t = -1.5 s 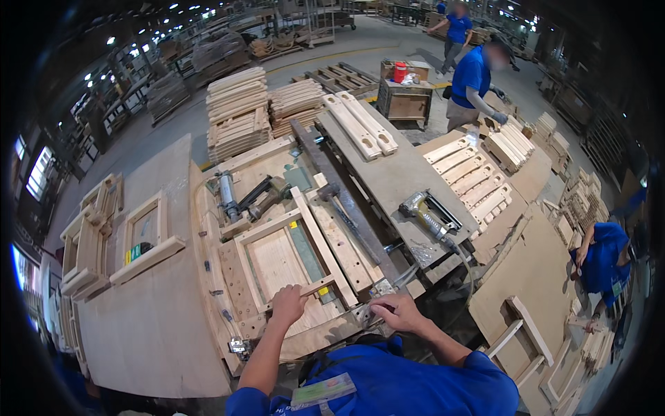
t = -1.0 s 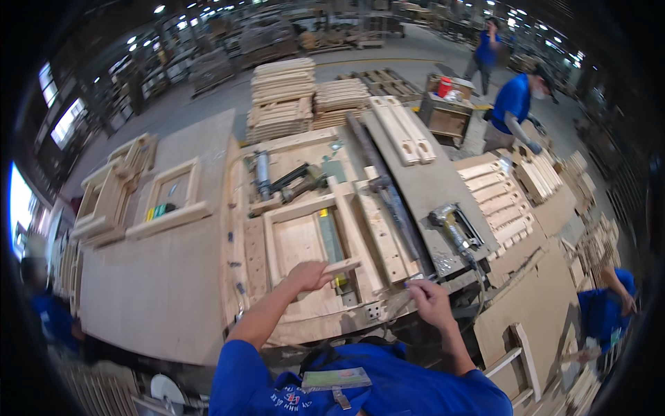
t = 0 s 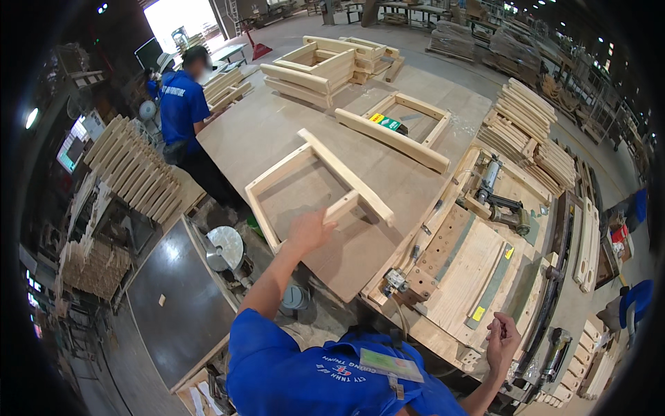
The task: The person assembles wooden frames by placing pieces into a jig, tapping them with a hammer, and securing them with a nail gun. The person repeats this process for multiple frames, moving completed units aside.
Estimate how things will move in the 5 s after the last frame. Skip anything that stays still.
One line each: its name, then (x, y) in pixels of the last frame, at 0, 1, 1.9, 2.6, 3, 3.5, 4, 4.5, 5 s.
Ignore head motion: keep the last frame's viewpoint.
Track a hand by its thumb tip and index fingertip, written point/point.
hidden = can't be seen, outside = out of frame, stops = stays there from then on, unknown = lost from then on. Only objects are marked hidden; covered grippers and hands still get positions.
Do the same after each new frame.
light wooden frame: (312, 192) (257, 137) stops
light wooden frame: outside outside outside outside (505, 308) (510, 277) (496, 274) (495, 267) (490, 265)
left hand: (335, 224)/(322, 214) (460, 290)/(462, 283) (485, 381)/(486, 376) (480, 394)/(488, 381) (474, 295)/(468, 287) (474, 265)/(466, 260) (451, 266)/(444, 252) (468, 287)/(471, 268) (455, 306)/(457, 296)
right hand: (495, 320)/(495, 315) (457, 391)/(464, 386) outside outside (529, 332)/(541, 321) (521, 305)/(530, 292) (505, 296)/(512, 290) (506, 295)/(511, 288) (504, 287)/(514, 282)

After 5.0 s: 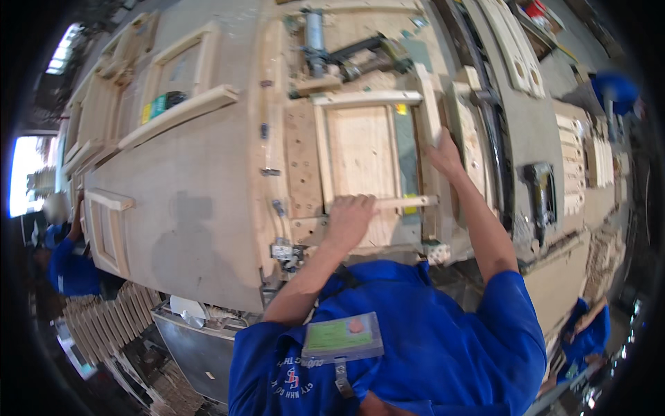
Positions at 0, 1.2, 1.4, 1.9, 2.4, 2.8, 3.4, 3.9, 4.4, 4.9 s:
long-handled mallet: (490, 135) (490, 135) (490, 135) (490, 135) (490, 135) (490, 135) (469, 130) (505, 156) (461, 203) (441, 225)
left hand: (376, 212)/(371, 199) (316, 233)/(311, 214) (339, 225)/(335, 206) (402, 200)/(402, 188) (396, 184)/(393, 170) (391, 184)/(390, 172) (390, 186)/(387, 177) (391, 182)/(387, 179) (390, 179)/(388, 176) (381, 103)/(372, 94)
right hand: (426, 144)/(436, 127) (391, 208)/(386, 196) (391, 207)/(386, 195) (508, 248)/(523, 237) (488, 233)/(501, 216) (476, 236)/(485, 219) (476, 182)/(485, 165) (502, 209)/(489, 209) (447, 248)/(445, 251) (440, 263)/(439, 268)

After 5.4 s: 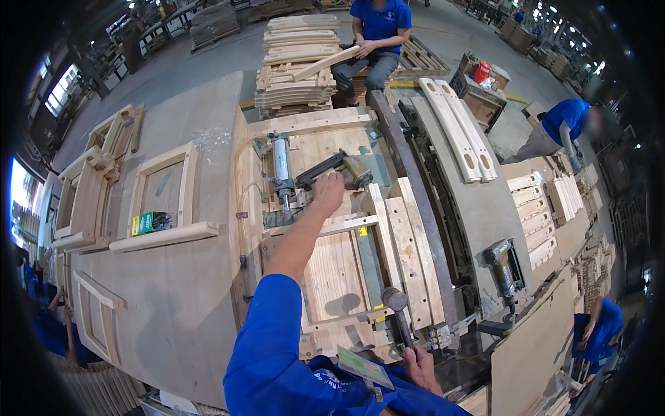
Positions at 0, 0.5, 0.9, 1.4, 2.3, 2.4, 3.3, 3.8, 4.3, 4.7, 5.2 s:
long-handled mallet: (401, 322) (400, 311) (385, 282) (328, 255) (434, 253) (430, 245) (419, 252) stops
pneumatic nail gun with air hose: (504, 268) (504, 268) (504, 268) (504, 268) (504, 268) (504, 268) (501, 267) (430, 325) (427, 317) (430, 310) (407, 224)
olive nail gun with black magazine: (338, 172) (328, 146) stops
left hand: (338, 188)/(339, 179) (327, 152)/(326, 145) (358, 270)/(354, 261) (359, 321)/(357, 309) (334, 343)/(331, 336) (342, 347)/(340, 338) (380, 340)/(377, 331) (421, 333)/(418, 335) (419, 326)/(414, 329) (422, 320)/(413, 328) (398, 239)/(396, 247)
right hand: (406, 350)/(405, 356) (406, 343)/(407, 351) (405, 306)/(404, 316) (353, 265)/(360, 269) (429, 279)/(434, 275) (428, 265)/(434, 264) (497, 268)/(505, 259) (420, 331)/(421, 320) (412, 322)/(418, 314) (417, 313)/(421, 306) (393, 224)/(399, 222)

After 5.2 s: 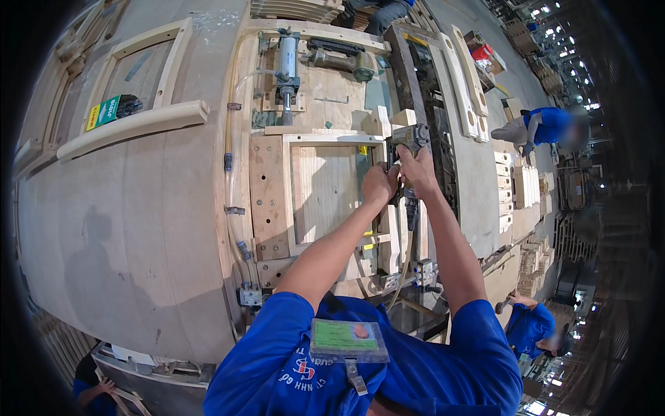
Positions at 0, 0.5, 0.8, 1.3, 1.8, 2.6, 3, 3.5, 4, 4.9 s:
pneumatic nail gun with air hose: (407, 153) (403, 146) (377, 133) (406, 148) (406, 149) (320, 134) (309, 130) (341, 194) (321, 228) (450, 241)
left hand: (396, 166)/(389, 173) (400, 163)/(390, 172) (379, 150)/(373, 157) (397, 164)/(386, 172) (398, 167)/(387, 174) (327, 144)/(327, 144) (321, 142)/(324, 142) (354, 201)/(356, 201) (345, 229)/(352, 230) (233, 259)/(237, 253)
right hand: (399, 148)/(402, 149) (394, 148)/(402, 146) (368, 135)/(374, 128) (397, 144)/(398, 143) (396, 147)/(400, 145) (324, 145)/(318, 127) (314, 142)/(308, 128) (345, 211)/(334, 190) (326, 247)/(312, 230) (439, 256)/(444, 237)

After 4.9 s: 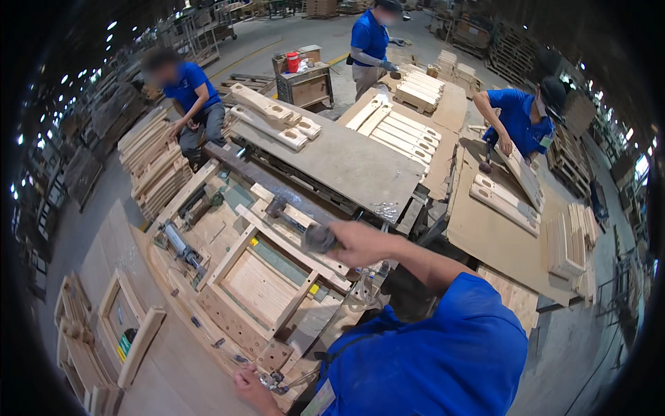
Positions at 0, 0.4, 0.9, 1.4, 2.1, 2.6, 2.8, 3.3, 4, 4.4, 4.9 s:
light wooden frame: (267, 279) (267, 279) (270, 278) (269, 279) (238, 305) outside outside outside stops
pneumatic nail gun with air hose: (327, 239) (403, 185) (393, 181) stops
left hand: (242, 367)/(246, 363) (281, 343)/(274, 343) (304, 311)/(290, 301) (308, 301)/(297, 298) (301, 325)/(285, 325) outside outside outside outside outside outside/(260, 415)
right hand: (331, 257)/(326, 239) (389, 184)/(382, 164) (374, 282)/(370, 280) (380, 274)/(377, 271) (360, 232)/(356, 234) (311, 287)/(310, 285) (300, 302)/(298, 298) (300, 324)/(298, 320) (301, 325)/(299, 323) (299, 327)/(297, 325) (302, 339)/(299, 337)

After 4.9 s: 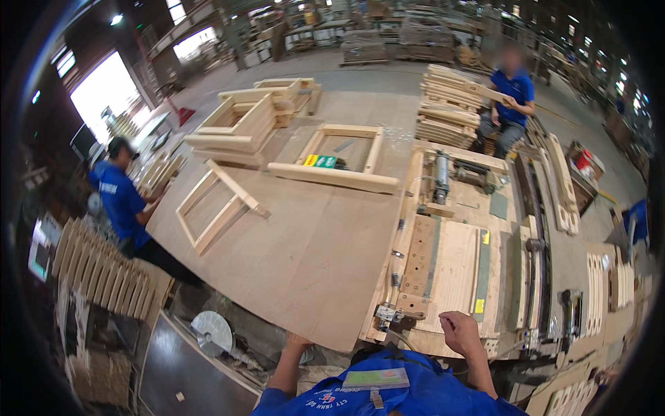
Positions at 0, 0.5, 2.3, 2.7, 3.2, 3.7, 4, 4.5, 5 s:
left hand: (324, 327)/(318, 309) (329, 301)/(323, 286) (376, 306)/(376, 298) (353, 301)/(352, 295) (329, 301)/(328, 297) (316, 331)/(315, 330) (370, 365)/(373, 363) unknown
right hand: (443, 321)/(442, 318) (439, 334)/(437, 329) (425, 367)/(427, 362) (423, 359)/(426, 354) (423, 361)/(427, 354) (424, 367)/(426, 360) (442, 388)/(445, 381) outside outside

